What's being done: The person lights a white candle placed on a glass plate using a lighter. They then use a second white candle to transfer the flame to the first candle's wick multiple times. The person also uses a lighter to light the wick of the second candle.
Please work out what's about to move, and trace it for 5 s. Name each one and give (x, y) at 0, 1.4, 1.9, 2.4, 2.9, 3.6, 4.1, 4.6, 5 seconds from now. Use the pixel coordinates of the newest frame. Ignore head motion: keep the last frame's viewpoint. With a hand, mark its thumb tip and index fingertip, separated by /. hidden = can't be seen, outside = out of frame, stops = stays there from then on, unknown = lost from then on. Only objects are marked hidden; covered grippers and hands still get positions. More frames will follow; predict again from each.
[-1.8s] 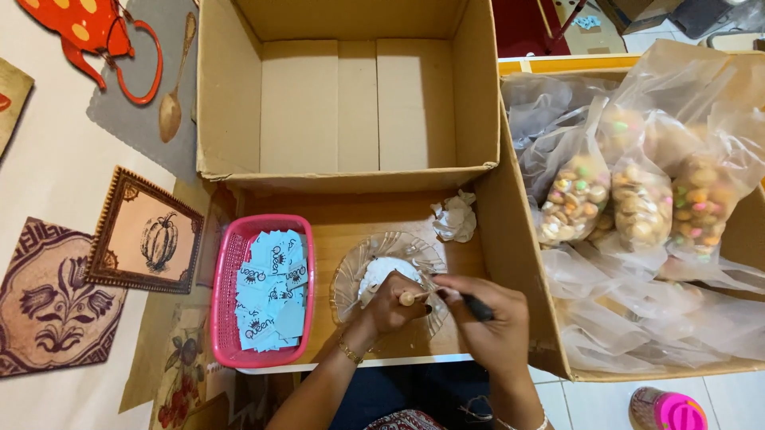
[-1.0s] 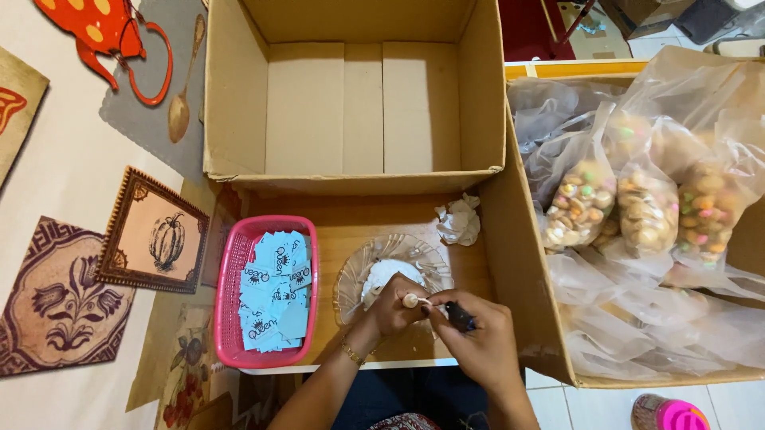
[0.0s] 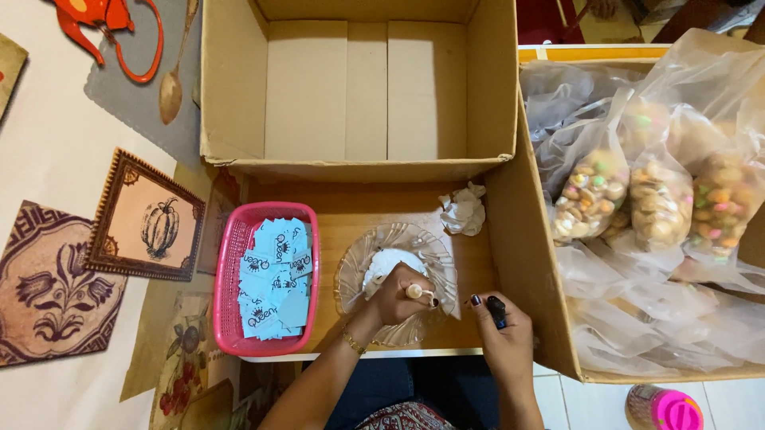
black lighter: (496, 312) (485, 310) (483, 307) (476, 308) (468, 312) (467, 307) (471, 304) (479, 302) (480, 304)
right hand: (476, 300)/(472, 312) (465, 300)/(459, 308) (464, 300)/(458, 307) (455, 295)/(447, 292) (438, 300)/(437, 298) (439, 300)/(438, 297) (445, 296)/(443, 294) (452, 295)/(452, 292) (456, 297)/(453, 294)

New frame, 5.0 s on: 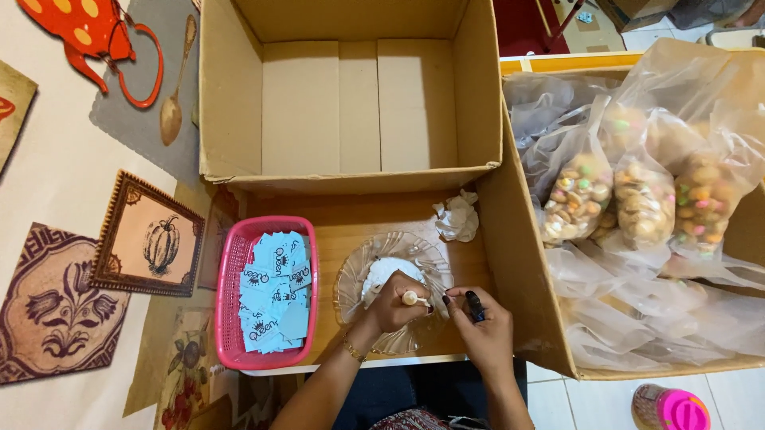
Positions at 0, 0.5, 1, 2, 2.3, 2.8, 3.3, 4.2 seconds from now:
black lighter: (475, 307) (476, 310) (480, 311) (477, 311) (472, 300) (466, 279) (464, 274) (474, 284)
left hand: (429, 310)/(401, 309) (426, 309)/(405, 311) (431, 313)/(435, 313) (428, 302)/(402, 305) stops
right hand: (450, 301)/(448, 298) (452, 302)/(449, 301) (456, 304)/(452, 303) (453, 303)/(450, 303) (460, 306)/(475, 282) (453, 329)/(476, 288) (450, 298)/(456, 275) (441, 320)/(456, 289)

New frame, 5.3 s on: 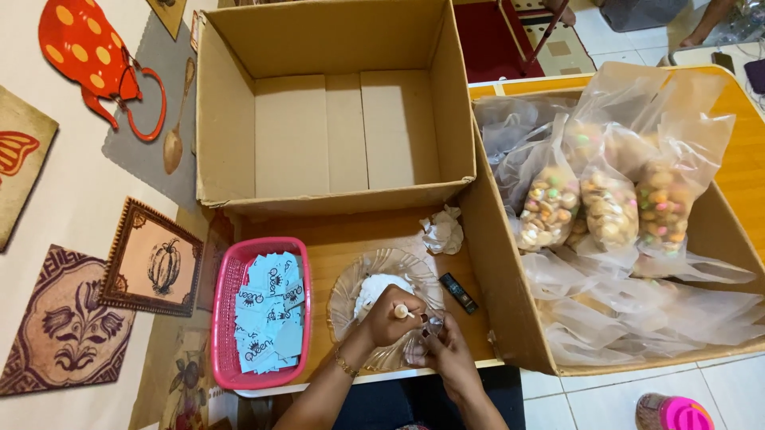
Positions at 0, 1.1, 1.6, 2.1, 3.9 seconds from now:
white candle: (399, 311) (407, 321) (416, 323) (441, 338) (444, 381)
glass plate with white wax: (386, 308) (406, 325) (412, 331) (414, 334) (421, 369)
left hand: (423, 320)/(397, 318) (434, 337)/(404, 331) (452, 344)/(415, 342) (485, 367)/(434, 358) outside/(435, 411)
right hand: (423, 333)/(425, 313) (431, 378)/(427, 325) (445, 395)/(442, 334) (465, 412)/(446, 364) outside/(483, 369)

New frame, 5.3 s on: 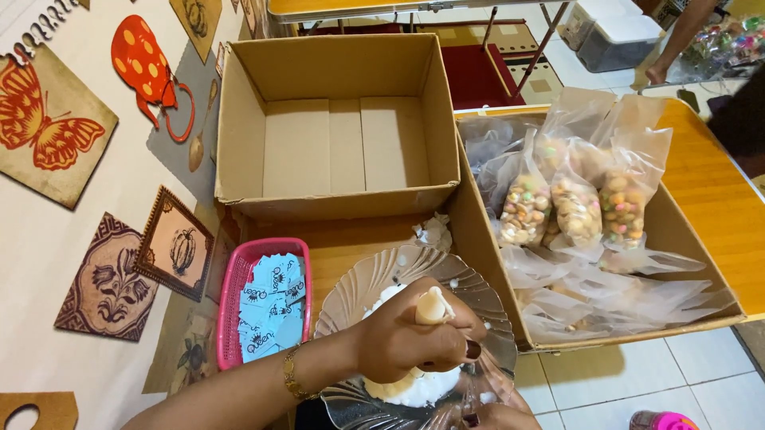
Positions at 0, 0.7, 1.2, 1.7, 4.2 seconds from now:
white candle: (427, 314) (428, 315) (429, 316) (428, 315) (438, 325)
left hand: (464, 348)/(418, 336) (466, 348)/(420, 334) (464, 350)/(420, 336) (465, 350)/(420, 336) (480, 363)/(434, 344)
right hand: (471, 413)/(461, 345) (472, 408)/(469, 352) (481, 403)/(477, 355) (472, 417)/(468, 353) (475, 416)/(470, 364)

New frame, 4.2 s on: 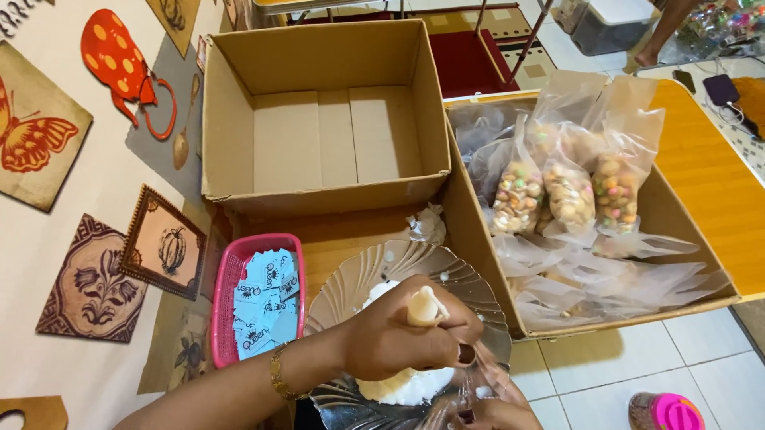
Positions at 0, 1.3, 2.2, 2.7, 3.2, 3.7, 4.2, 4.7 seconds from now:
white candle: (420, 315) (398, 276) (397, 274) (397, 275) (395, 274) stops
glass plate with white wax: (406, 343) (390, 312) stops
left hand: (462, 352)/(415, 334) (428, 297)/(394, 296) (421, 293)/(395, 292) (421, 294)/(393, 293) (417, 295)/(390, 290) (417, 296)/(390, 291) (417, 297)/(390, 294) (418, 293)/(392, 298)
right hand: (467, 402)/(463, 351) (430, 362)/(426, 316) (429, 360)/(422, 312) stops

